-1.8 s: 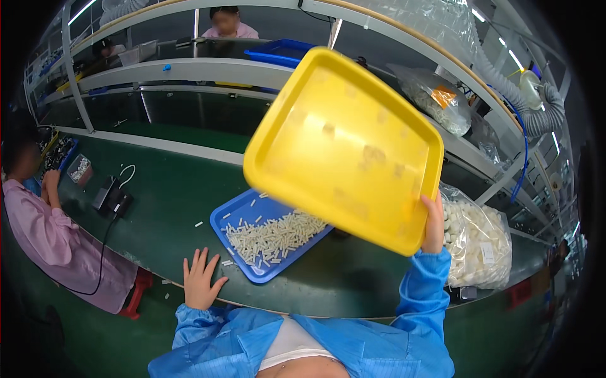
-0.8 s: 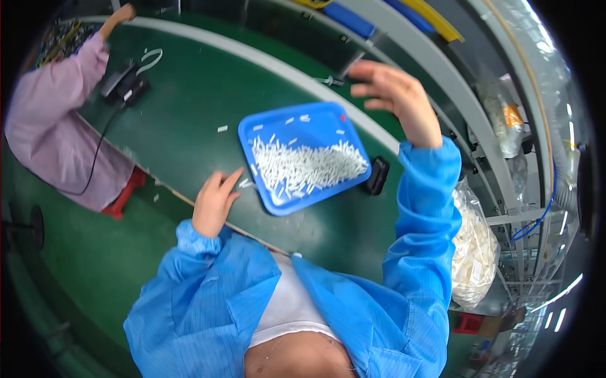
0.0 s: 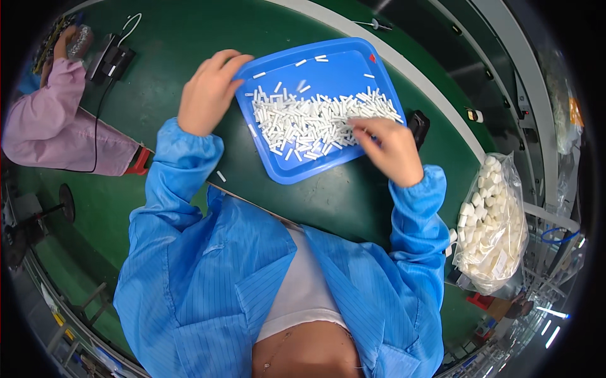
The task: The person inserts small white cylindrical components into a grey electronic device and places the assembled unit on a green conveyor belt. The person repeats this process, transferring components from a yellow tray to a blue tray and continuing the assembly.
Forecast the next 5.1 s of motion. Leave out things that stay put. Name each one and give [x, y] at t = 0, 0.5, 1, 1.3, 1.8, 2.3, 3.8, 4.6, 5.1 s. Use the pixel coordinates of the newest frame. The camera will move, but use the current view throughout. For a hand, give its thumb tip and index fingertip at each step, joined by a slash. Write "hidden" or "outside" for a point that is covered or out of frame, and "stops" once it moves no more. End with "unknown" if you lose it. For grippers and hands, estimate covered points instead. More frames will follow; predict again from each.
blue tray of white sleeves: [320, 110] [319, 108] [319, 104] [317, 103] [317, 110] [333, 115] [382, 146] stops
grey electronic device: [376, 25] [376, 25] [376, 25] [376, 25] [376, 25] [376, 25] [445, 65] [405, 116] [410, 106]
white plastic cap: hidden hidden hidden hidden hidden hidden hidden [497, 189] [439, 120]
small white sleeve: [222, 176] [222, 176] [218, 183] [265, 179] hidden hidden hidden hidden hidden
left hand: [241, 78]/[247, 58] [267, 82]/[276, 56] [220, 187]/[215, 180] [269, 181]/[264, 175] [255, 150]/[257, 143] [279, 103]/[282, 97] [416, 63]/[418, 51] [406, 123]/[412, 112] [412, 122]/[416, 70]
right hand: [362, 135]/[357, 125] [366, 131]/[358, 121] [308, 181]/[299, 172] [315, 177]/[305, 170] [316, 181]/[307, 177] [334, 196]/[326, 190] [435, 75]/[429, 73] [488, 186]/[493, 185] [434, 131]/[441, 120]

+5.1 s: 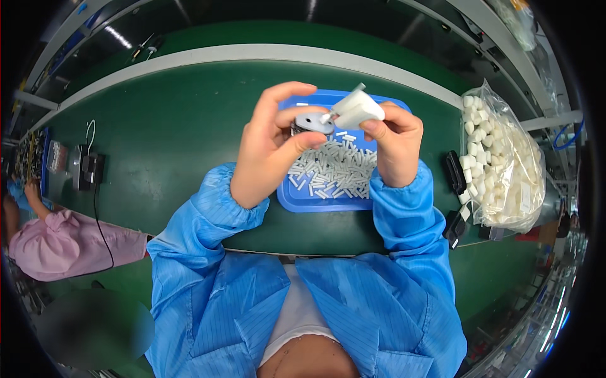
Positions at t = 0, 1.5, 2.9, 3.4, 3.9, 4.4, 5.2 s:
grey electronic device: [312, 123] [322, 127] [328, 131] [317, 132] [337, 150] [348, 85] [426, 54]
grey electronic device: [154, 44] [154, 44] [154, 44] [154, 44] [154, 44] [154, 44] [257, 29]
white plastic cap: [357, 111] [416, 122] [383, 137] [363, 129] [367, 145] [370, 85] [433, 52]
small white sleeve: hidden [387, 105] [349, 113] [336, 114] hidden hidden hidden
left hand: [322, 135]/[306, 86] [334, 135]/[340, 118] [331, 130]/[337, 117] [321, 135]/[325, 120] [346, 162]/[345, 119] [360, 99]/[357, 88] [265, 35]/[254, 26]
right hand: [357, 124]/[359, 110] [392, 108]/[388, 94] [391, 125]/[376, 125] [359, 141]/[356, 119] [360, 157]/[363, 132] [383, 137]/[385, 123] [375, 150]/[370, 143]

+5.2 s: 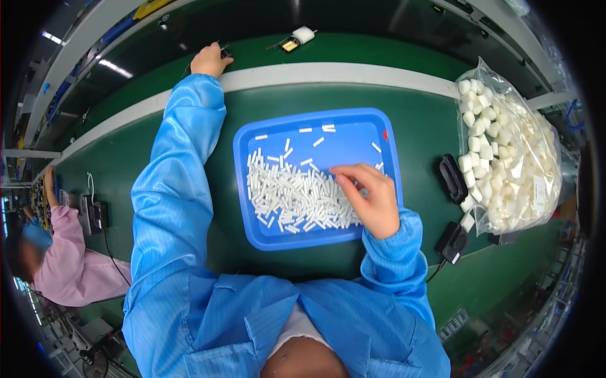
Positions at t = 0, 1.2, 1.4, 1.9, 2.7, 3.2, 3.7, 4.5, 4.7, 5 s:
grey electronic device: [223, 52] [314, 174] [331, 181] [322, 185] [290, 189] [285, 161] [254, 183] [253, 237] [284, 222] [270, 77]
white plastic cap: hidden hidden hidden hidden hidden [446, 130] [365, 133] [293, 202] [301, 199] [282, 59]
small white sleeve: hidden [405, 168] [419, 163] [398, 166] [314, 151] [302, 139] [298, 145] hidden hidden hidden
left hand: [230, 59]/[217, 51] [314, 144]/[302, 126] [322, 175]/[311, 144] [311, 184]/[311, 163] [286, 172]/[280, 151] [282, 162]/[291, 140] [282, 169]/[285, 144] [308, 204]/[305, 154] [309, 186]/[318, 155] [278, 61]/[270, 63]
right hand: [343, 178]/[337, 171] [397, 175]/[402, 156] [418, 170]/[421, 150] [397, 174]/[399, 155] [441, 112]/[441, 110] [445, 134]/[452, 125] [376, 146]/[374, 111] [305, 198]/[316, 174] [315, 199]/[329, 162] [358, 157]/[358, 138]

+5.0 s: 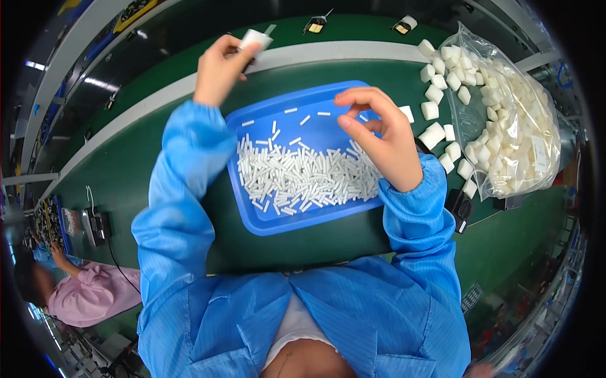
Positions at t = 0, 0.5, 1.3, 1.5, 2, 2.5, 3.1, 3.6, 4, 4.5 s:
grey electronic device: [245, 60] [259, 42] stops
grey electronic device: [315, 26] [315, 26] [240, 145] [240, 173] [263, 175] [299, 172] [248, 179] [212, 200] [243, 249] [296, 175]
white plastic cap: [255, 42] [270, 30] stops
white plastic cap: [406, 114] [406, 114] [406, 114] [406, 114] [406, 114] [406, 114] [396, 111] [289, 153] [290, 196] [320, 166]
small white sleeve: hidden hidden [316, 109] [311, 138] [334, 137] [297, 151] [269, 163] hidden hidden hidden
left hand: [254, 48]/[248, 52] [325, 19]/[326, 7] [262, 149]/[265, 124] [263, 177]/[265, 153] [281, 178]/[284, 154] [310, 181]/[307, 146] [272, 178]/[266, 162] [249, 187]/[247, 159] [284, 224]/[275, 164] [313, 189]/[314, 144]
right hand: [341, 125]/[339, 106] [332, 157]/[328, 151] [320, 119]/[313, 108] [313, 141]/[307, 118] [334, 145]/[332, 128] [315, 161]/[317, 161] [400, 117]/[404, 107] [302, 165]/[306, 152] [303, 197]/[305, 181] [309, 175]/[311, 153]

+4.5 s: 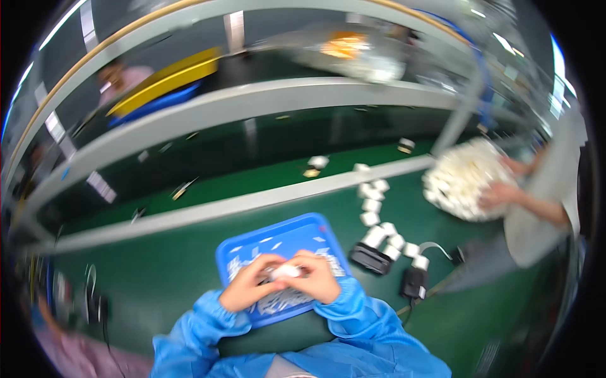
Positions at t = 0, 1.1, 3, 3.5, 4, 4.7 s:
grey electronic device: [270, 274] hidden [252, 183] stops
grey electronic device: [180, 192] [180, 192] [180, 192] [180, 192] [180, 192] [265, 166]
white plastic cap: [287, 273] [277, 245] [262, 176] stops
left hand: [285, 290]/[282, 260] [273, 255]/[276, 240] unknown
right hand: [281, 282]/[281, 267] [277, 257]/[279, 245] [273, 263]/[269, 260] [290, 268]/[286, 263] [279, 270]/[265, 259] [279, 276]/[271, 271]

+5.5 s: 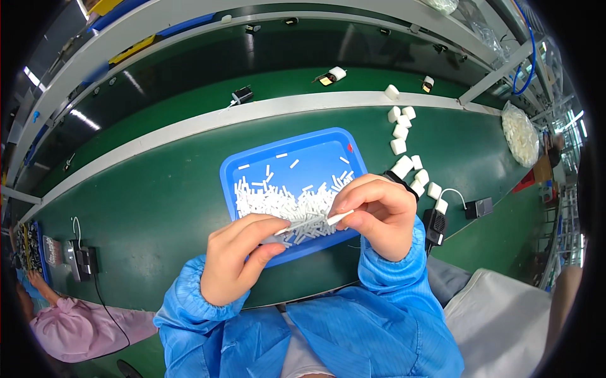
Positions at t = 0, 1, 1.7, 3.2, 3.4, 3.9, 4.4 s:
grey electronic device: [273, 239] [332, 214] [277, 206] [257, 86] [267, 82] [292, 73] [292, 73]
grey electronic device: [242, 95] [242, 95] [242, 95] [242, 95] [242, 95] [341, 64] [221, 179]
white plastic cap: [399, 146] hidden [364, 163] [268, 77] [260, 75] [305, 68] [305, 68]
small white sleeve: [340, 217] [325, 213] [299, 193] hidden hidden hidden hidden
left hand: [282, 247]/[283, 225] [319, 229]/[320, 208] [287, 214]/[287, 198] [250, 89]/[249, 89] [244, 79]/[240, 74] [312, 76]/[313, 65] [218, 166]/[221, 154]
right hand: [340, 219]/[336, 204] [391, 149]/[388, 143] [359, 179]/[355, 144] [345, 182]/[342, 173] [343, 186]/[340, 179] [330, 184]/[327, 179] [296, 204]/[297, 201]

